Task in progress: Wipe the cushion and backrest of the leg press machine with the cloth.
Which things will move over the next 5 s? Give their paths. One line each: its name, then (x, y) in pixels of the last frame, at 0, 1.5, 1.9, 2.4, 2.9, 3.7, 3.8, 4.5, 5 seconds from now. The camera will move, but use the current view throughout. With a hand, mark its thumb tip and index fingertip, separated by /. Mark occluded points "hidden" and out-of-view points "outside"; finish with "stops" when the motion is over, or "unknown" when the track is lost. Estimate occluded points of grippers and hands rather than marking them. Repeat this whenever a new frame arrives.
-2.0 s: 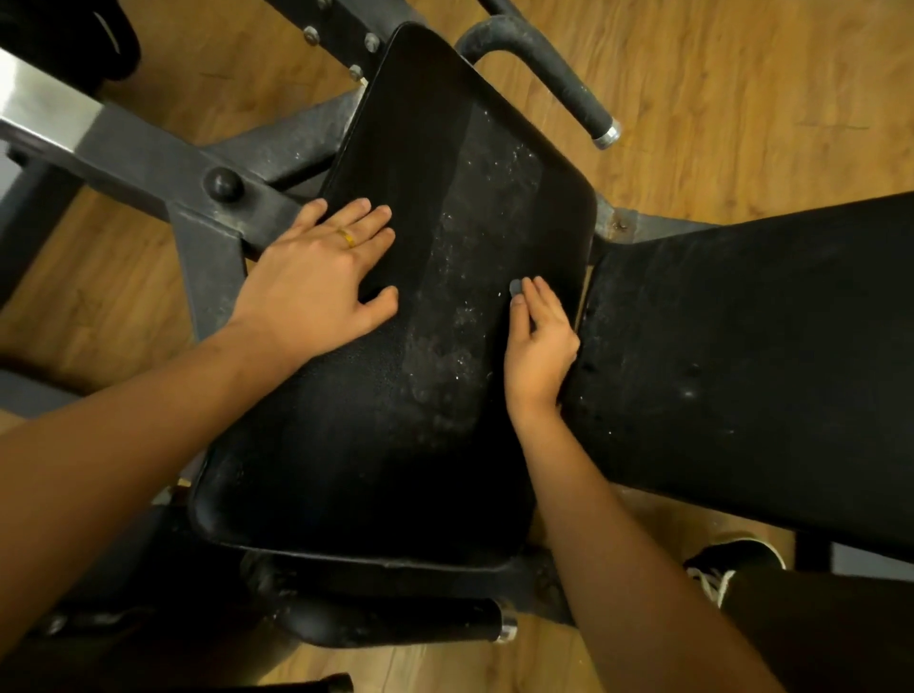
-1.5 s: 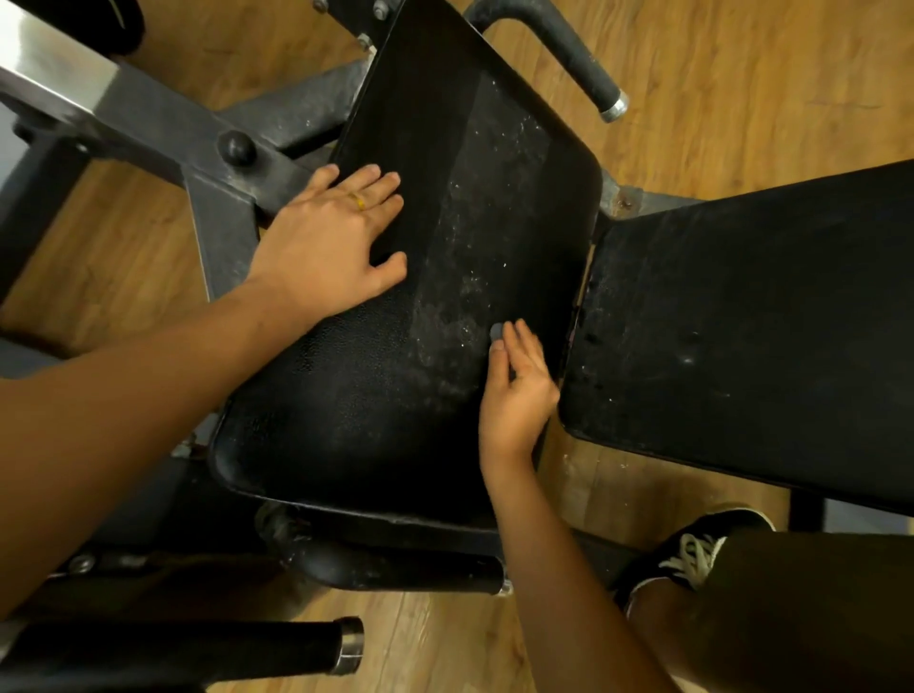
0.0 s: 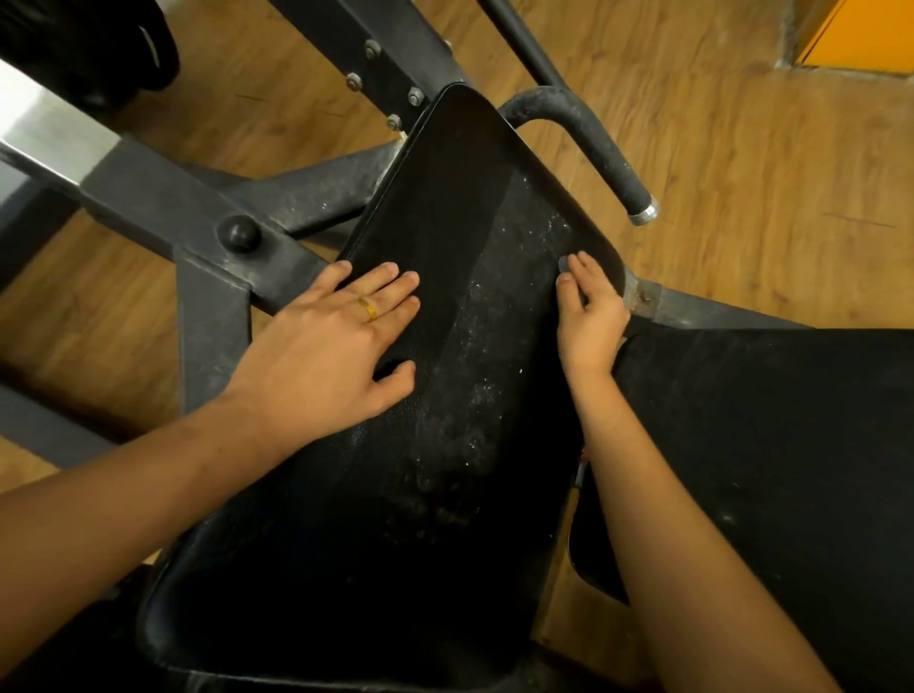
small dark grey cloth: (564, 264) (532, 340) (502, 424) (468, 539) (534, 338) (557, 238) (560, 214) (541, 276) (517, 335)
right hand: (564, 279)/(570, 261) (535, 355)/(541, 333) (506, 439)/(512, 410) (467, 563)/(474, 524) (538, 351)/(548, 330) (558, 245)/(566, 227) (562, 218)/(567, 203) (544, 288)/(551, 268) (520, 348)/(527, 328)

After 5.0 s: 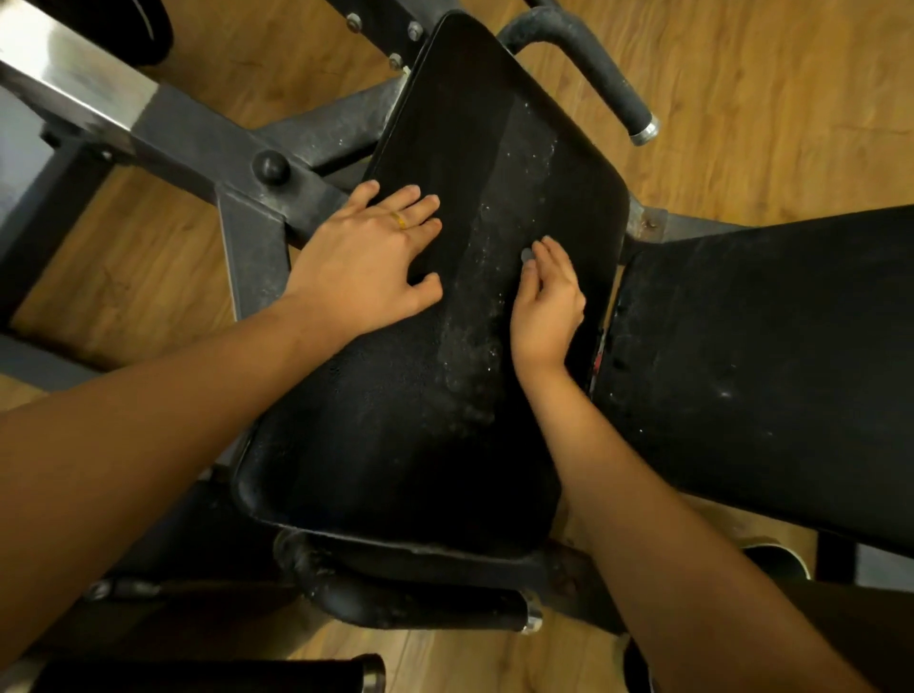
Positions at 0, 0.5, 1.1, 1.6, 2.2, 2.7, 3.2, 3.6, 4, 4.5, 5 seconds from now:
small dark grey cloth: (527, 256) (484, 415) (491, 417) (381, 386) (378, 349) (491, 358) (492, 338) (425, 367) (516, 245) (531, 208) (538, 180)
right hand: (531, 267)/(536, 249) (485, 435)/(494, 405) (492, 435)/(500, 402) (396, 403)/(391, 368) (391, 363)/(396, 329) (493, 373)/(504, 349) (494, 354)/(503, 327) (429, 383)/(437, 350) (523, 256)/(533, 236) (540, 216)/(549, 198) (543, 186)/(553, 167)

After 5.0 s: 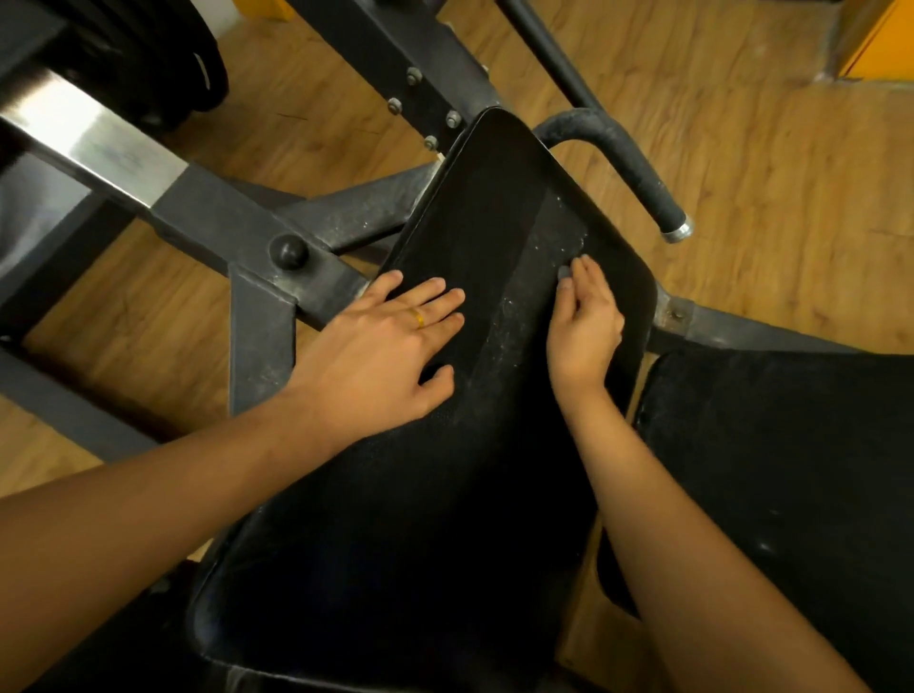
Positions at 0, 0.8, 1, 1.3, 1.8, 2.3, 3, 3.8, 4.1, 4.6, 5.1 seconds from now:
small dark grey cloth: (564, 273) (492, 423) (484, 426) (529, 316) (558, 251) (544, 272) (458, 423) (510, 322) (515, 307) (523, 293) (561, 181)
right hand: (569, 281)/(580, 260) (492, 442)/(506, 408) (486, 439)/(499, 406) (536, 327)/(548, 302) (563, 258)/(571, 238) (548, 285)/(558, 259) (461, 439)/(474, 405) (516, 340)/(528, 310) (521, 322)/(529, 295) (530, 307)/(539, 278) (564, 186)/(569, 170)

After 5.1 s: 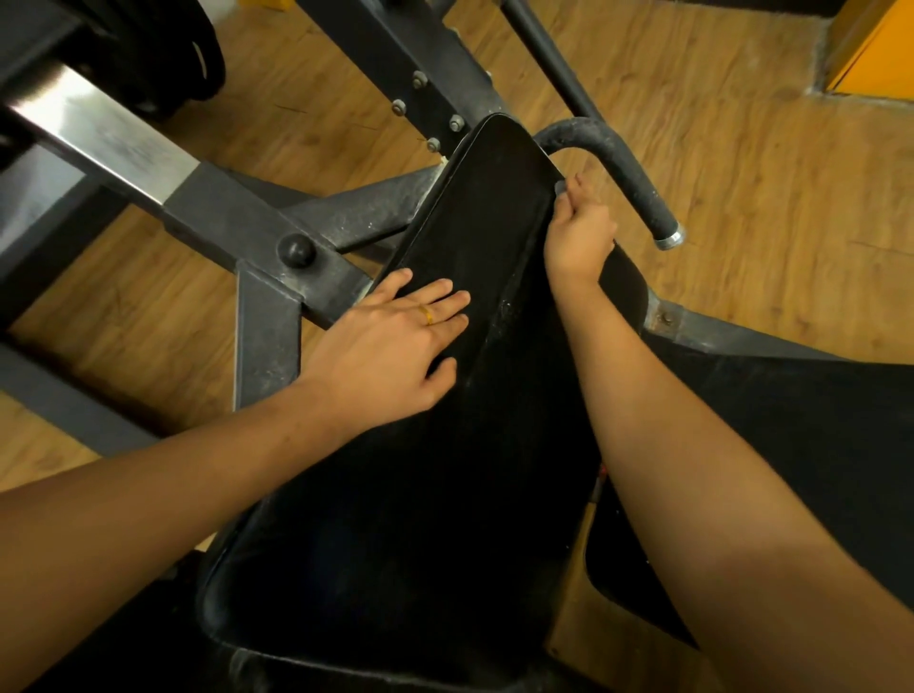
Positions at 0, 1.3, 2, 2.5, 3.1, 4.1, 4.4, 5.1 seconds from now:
small dark grey cloth: (560, 187) (520, 200) (509, 271) (460, 394) (498, 315) (489, 338) (480, 244) (488, 108)
left hand: (450, 355)/(456, 314) (451, 352)/(458, 312) (454, 352)/(460, 310) (456, 353)/(464, 310) (457, 352)/(467, 306) (490, 383)/(503, 334) (472, 272)/(495, 238) (473, 110)/(486, 100)
right hand: (563, 193)/(569, 177) (525, 205)/(530, 183) (515, 281)/(520, 259) (464, 409)/(477, 374) (503, 324)/(513, 299) (531, 374)/(546, 337) stops

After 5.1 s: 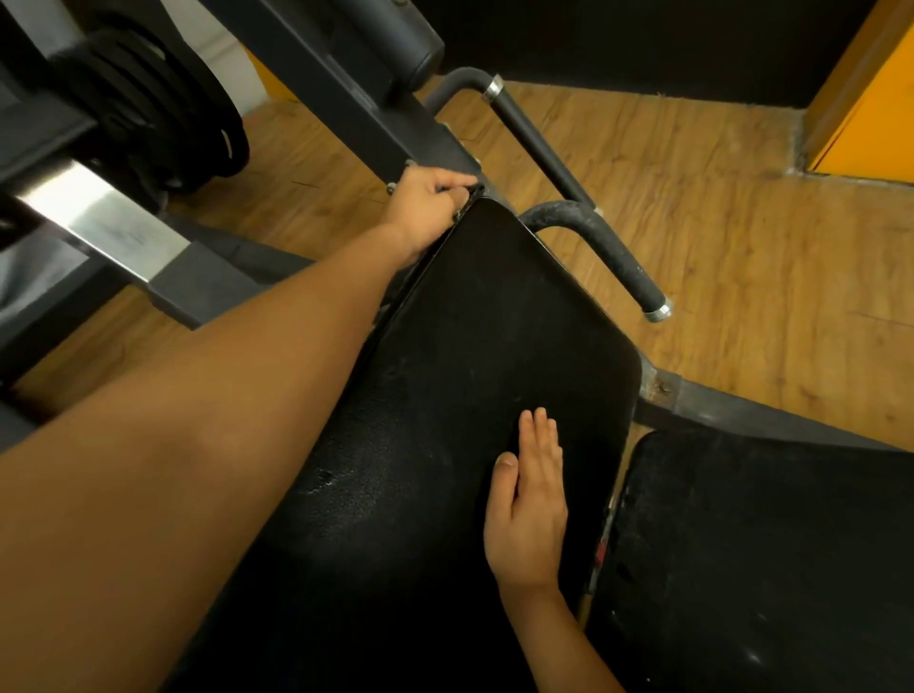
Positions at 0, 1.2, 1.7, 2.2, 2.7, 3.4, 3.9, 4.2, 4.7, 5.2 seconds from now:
small dark grey cloth: (473, 193) (469, 198) (428, 267) (374, 340) (326, 396) (244, 528) (145, 671) (372, 623) hidden hidden
left hand: (459, 195)/(471, 186) (459, 197)/(466, 189) (414, 267)/(422, 248) (353, 341)/(373, 318) (314, 396)/(341, 378) (228, 525)/(268, 500) outside/(144, 670) (360, 651)/(379, 564) (699, 612)/(691, 561) (686, 455)/(689, 425)
right hand: (513, 454)/(532, 413) (514, 450)/(534, 411) (514, 452)/(532, 412) (490, 466)/(517, 423) (418, 531)/(452, 471) (420, 533)/(453, 472) (424, 553)/(449, 487) (633, 636)/(623, 561) outside/(803, 598) (796, 690)/(790, 587)

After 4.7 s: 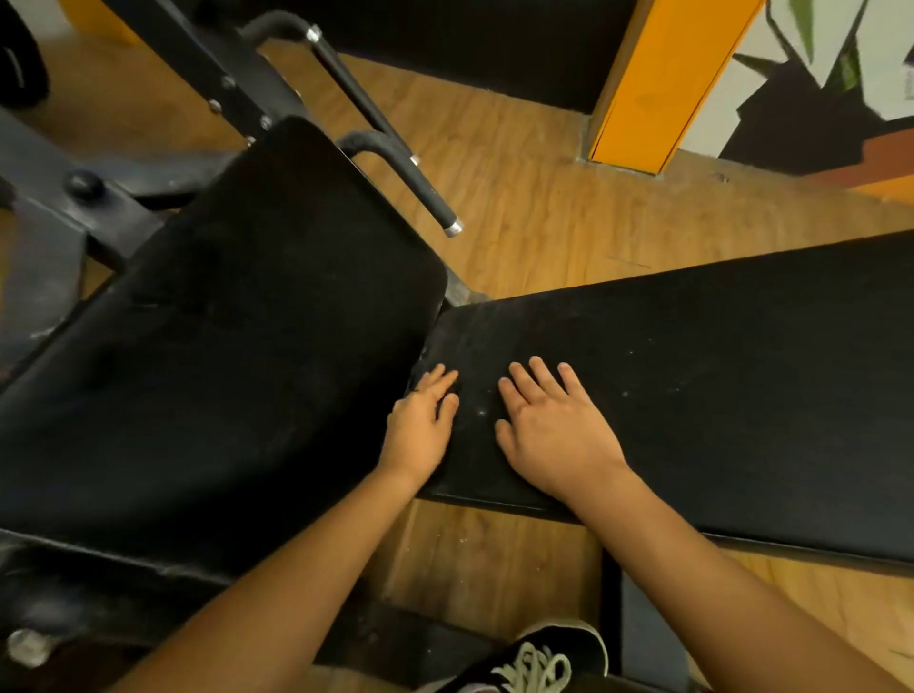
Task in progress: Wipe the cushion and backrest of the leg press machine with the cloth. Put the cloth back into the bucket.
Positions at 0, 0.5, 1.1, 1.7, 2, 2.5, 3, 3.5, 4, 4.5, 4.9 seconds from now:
small dark grey cloth: hidden hidden hidden hidden hidden hidden hidden (433, 548) (310, 672) outside outside
left hand: (454, 398)/(454, 374) (461, 318)/(467, 301) (442, 407)/(444, 377) (473, 369)/(479, 341) (458, 470)/(461, 434) (512, 321)/(518, 304) (509, 416)/(517, 381) (426, 552)/(438, 515) (304, 679)/(321, 628) outside/(328, 691) outside
right hand: (497, 413)/(505, 368) (492, 410)/(499, 364) (490, 410)/(499, 364) (492, 410)/(498, 366) (512, 414)/(520, 365) (550, 420)/(561, 375) (549, 418)/(557, 371) (526, 485)/(525, 436) (460, 652)/(471, 595) outside outside

